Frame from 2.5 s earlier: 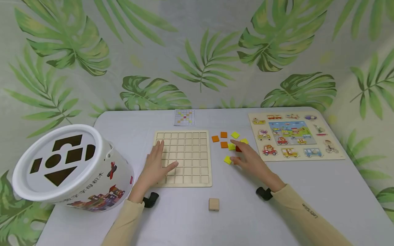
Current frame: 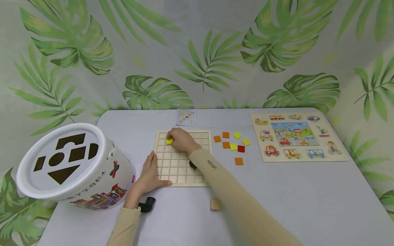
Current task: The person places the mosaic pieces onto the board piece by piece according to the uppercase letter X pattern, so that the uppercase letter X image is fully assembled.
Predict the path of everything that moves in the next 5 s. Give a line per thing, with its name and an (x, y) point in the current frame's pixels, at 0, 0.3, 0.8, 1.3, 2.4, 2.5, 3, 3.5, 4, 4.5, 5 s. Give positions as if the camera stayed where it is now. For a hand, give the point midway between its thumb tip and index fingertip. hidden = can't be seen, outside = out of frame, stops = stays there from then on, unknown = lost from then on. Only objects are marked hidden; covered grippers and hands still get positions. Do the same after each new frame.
orange square mosaic tile: (217, 139) (217, 139) (217, 139) (217, 139) (200, 140) stops
yellow square mosaic tile: (233, 147) (233, 147) (233, 147) (233, 147) (233, 147) (233, 147) (233, 147) (233, 147) (234, 146) (227, 144) (185, 146)
right hand: (173, 140) (172, 141) (195, 136) (227, 137) (202, 141) (201, 142) (203, 140) (234, 141) (235, 147) (228, 145) (187, 146)

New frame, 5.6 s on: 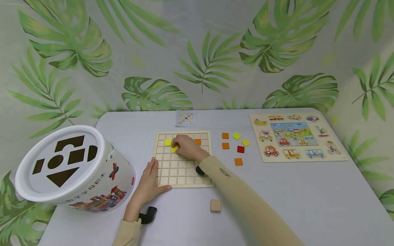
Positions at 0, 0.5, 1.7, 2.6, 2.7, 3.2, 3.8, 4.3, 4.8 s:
orange square mosaic tile: (225, 146) hidden (202, 146) (190, 149) stops
red square mosaic tile: (241, 149) (241, 149) (241, 149) (241, 149) (241, 149) (241, 149) (241, 149) (218, 147) (185, 154)
right hand: (177, 149) (203, 143) (204, 147) (193, 149) (195, 147) (234, 146) (243, 151) (220, 149) (188, 155)

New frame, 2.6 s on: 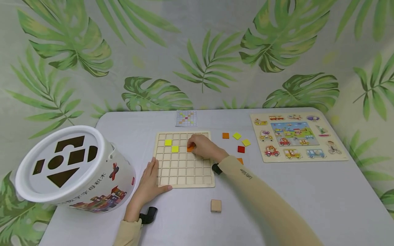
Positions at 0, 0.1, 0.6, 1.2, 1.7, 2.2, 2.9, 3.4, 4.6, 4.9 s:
red square mosaic tile: (241, 149) (241, 149) (241, 149) (241, 149) (218, 147) (186, 155) (183, 156) stops
orange square mosaic tile: (240, 161) (240, 161) (240, 161) (240, 161) (240, 161) (240, 161) (240, 161) (240, 161) (182, 164) (174, 164)
right hand: (194, 149) (195, 147) (234, 146) (243, 151) (220, 149) (188, 155) (193, 152) (236, 155) (184, 164) (177, 164)

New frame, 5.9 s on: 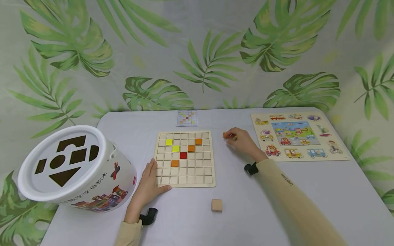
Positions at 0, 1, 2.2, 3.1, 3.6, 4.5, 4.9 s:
yellow square mosaic tile: (232, 138) (219, 144) (191, 163) stops
orange square mosaic tile: (226, 135) (226, 135) (226, 135) (225, 137) (187, 158) (166, 171) (166, 172)
right hand: (228, 139) (221, 145) (205, 152) (227, 138) (190, 158) (169, 172) (181, 163)

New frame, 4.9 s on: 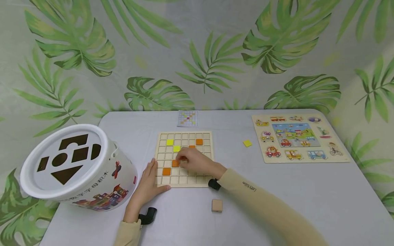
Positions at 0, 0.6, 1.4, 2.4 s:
yellow square mosaic tile: (247, 143) (248, 143) (228, 148) hidden
right hand: (182, 162) (247, 143) (229, 150) (189, 168)

